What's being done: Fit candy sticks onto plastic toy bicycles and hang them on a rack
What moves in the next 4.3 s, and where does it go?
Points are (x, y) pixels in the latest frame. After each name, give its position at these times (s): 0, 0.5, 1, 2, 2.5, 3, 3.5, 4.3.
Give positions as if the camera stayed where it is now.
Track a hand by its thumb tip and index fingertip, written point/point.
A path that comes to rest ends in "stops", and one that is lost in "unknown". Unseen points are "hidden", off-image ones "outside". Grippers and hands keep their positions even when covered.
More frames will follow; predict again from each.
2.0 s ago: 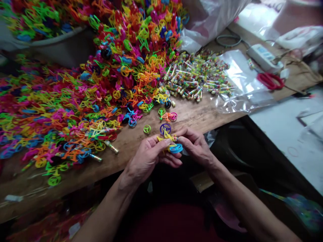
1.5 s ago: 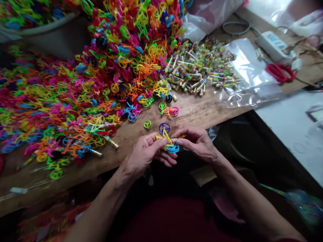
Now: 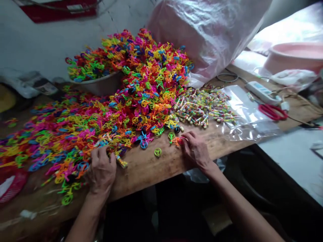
orange toy bicycle with green and pink wheels: (176, 140) (178, 139) (155, 147) (154, 145) (157, 149) (159, 151) (159, 152) (163, 161)
candy stick: hidden hidden hidden (240, 121) (232, 150) hidden hidden hidden
candy stick: hidden hidden hidden hidden hidden hidden (205, 118) (169, 158)
left hand: (112, 153)/(108, 149) (181, 143)/(183, 138) (154, 140)/(158, 138) (163, 152)/(157, 146) (167, 154)/(160, 149) (167, 155)/(161, 151) (165, 156)/(159, 152) (165, 162)/(168, 159)
right hand: (186, 140)/(182, 139) (191, 129)/(187, 129) (183, 130)/(182, 131) (241, 123)/(242, 119) (236, 154)/(233, 149) (228, 160)/(227, 165) (207, 122)/(203, 122) (171, 159)/(167, 156)

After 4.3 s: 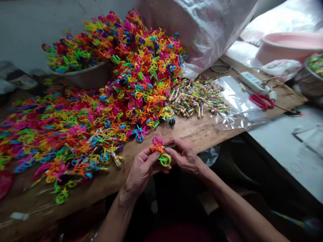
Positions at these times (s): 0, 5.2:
orange toy bicycle with green and pink wheels: (160, 151) (99, 142)
candy stick: (166, 148) (107, 155)
left hand: (163, 152)/(165, 149) (98, 141)/(102, 143)
right hand: (168, 149)/(164, 146) (152, 160)/(151, 167)

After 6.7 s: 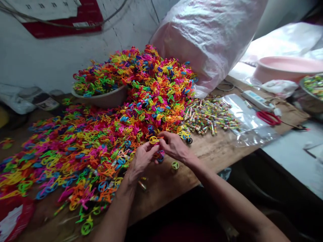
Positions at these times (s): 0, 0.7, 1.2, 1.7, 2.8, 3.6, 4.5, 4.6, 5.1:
pink toy bicycle with yellow wheels: (155, 142) (161, 150) (149, 150) (157, 158) (157, 156) (160, 162) (167, 169) (167, 169) (165, 174)
candy stick: hidden (192, 124) (174, 128) (165, 148) (168, 155) (164, 159) (170, 166) (170, 166) (166, 169)
left hand: (159, 146)/(160, 145) (163, 149)/(163, 152) (144, 141)/(159, 142) (165, 156)/(171, 161) (157, 156)/(161, 156) (161, 161)/(162, 163) (169, 167)/(172, 167) (168, 167)/(173, 167) (168, 172)/(171, 171)
right hand: (159, 141)/(156, 143) (191, 128)/(192, 127) (178, 133)/(175, 131) (165, 152)/(166, 151) (167, 154)/(168, 153) (171, 164)/(164, 160) (174, 167)/(173, 168) (175, 168)/(173, 169) (173, 176)/(168, 176)

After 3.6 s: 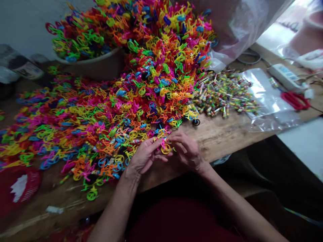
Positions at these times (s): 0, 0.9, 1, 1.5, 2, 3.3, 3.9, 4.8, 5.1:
pink toy bicycle with yellow wheels: (164, 143) (171, 150) (171, 150) (168, 156) (91, 132) hidden hidden hidden hidden
blue toy bicycle: (161, 132) (161, 132) (161, 132) (161, 132) (161, 132) (178, 126) (181, 124) (186, 130) (186, 130)
candy stick: (169, 141) (175, 147) (175, 148) (170, 150) (104, 130) hidden hidden hidden hidden
left hand: (165, 142)/(165, 144) (173, 149)/(176, 149) (173, 149)/(177, 149) (173, 154)/(175, 153) (92, 133)/(86, 132) (167, 132)/(171, 127) (156, 134)/(155, 123) (181, 101)/(183, 94) (175, 103)/(174, 102)
right hand: (175, 146)/(169, 142) (179, 149)/(177, 150) (180, 151)/(178, 151) (177, 158)/(172, 158) (167, 139)/(169, 138) (192, 137)/(190, 134) (191, 135)/(190, 131) (212, 106)/(208, 103) (205, 100)/(206, 99)

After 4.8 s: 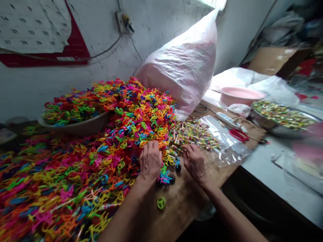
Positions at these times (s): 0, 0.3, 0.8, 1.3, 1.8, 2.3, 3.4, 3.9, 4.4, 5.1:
orange toy bicycle with yellow wheels: hidden (152, 147) (126, 192) (134, 199) (144, 199) (146, 200) (149, 205) hidden hidden hidden
candy stick: hidden (178, 139) (157, 180) (142, 198) (151, 195) (152, 195) (155, 200) hidden hidden hidden
candy stick: hidden hidden hidden (182, 181) (182, 181) (182, 181) (182, 181) (184, 171) (175, 175) (148, 178)
left hand: (158, 152)/(159, 146) (154, 155)/(153, 153) (130, 191)/(134, 187) (138, 198)/(141, 195) (145, 196)/(149, 194) (147, 198)/(151, 196) (154, 203)/(155, 202) unknown
right hand: (184, 151)/(180, 149) (179, 145)/(180, 144) (151, 174)/(146, 171) (146, 200)/(144, 197) (155, 196)/(152, 195) (158, 197)/(154, 196) (157, 206)/(154, 213) (184, 174)/(184, 170) (182, 175)/(184, 174) (151, 178)/(148, 174)

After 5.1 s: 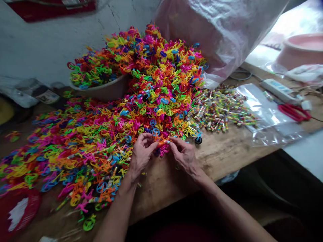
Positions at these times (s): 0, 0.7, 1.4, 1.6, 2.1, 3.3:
orange toy bicycle with blue and red wheels: (159, 140) (161, 142) (154, 151) (152, 152) (156, 155) (167, 157)
candy stick: (168, 143) (168, 148) (168, 156) (169, 154) (164, 157) (173, 157)
left hand: (161, 142)/(154, 138) (165, 141)/(170, 141) (163, 152)/(159, 146) (162, 152)/(160, 149) (156, 149)/(159, 154) (171, 157)/(173, 158)
right hand: (170, 143)/(167, 140) (160, 159)/(159, 163) (173, 157)/(169, 153) (173, 157)/(168, 152) (170, 157)/(167, 154) (177, 156)/(173, 155)

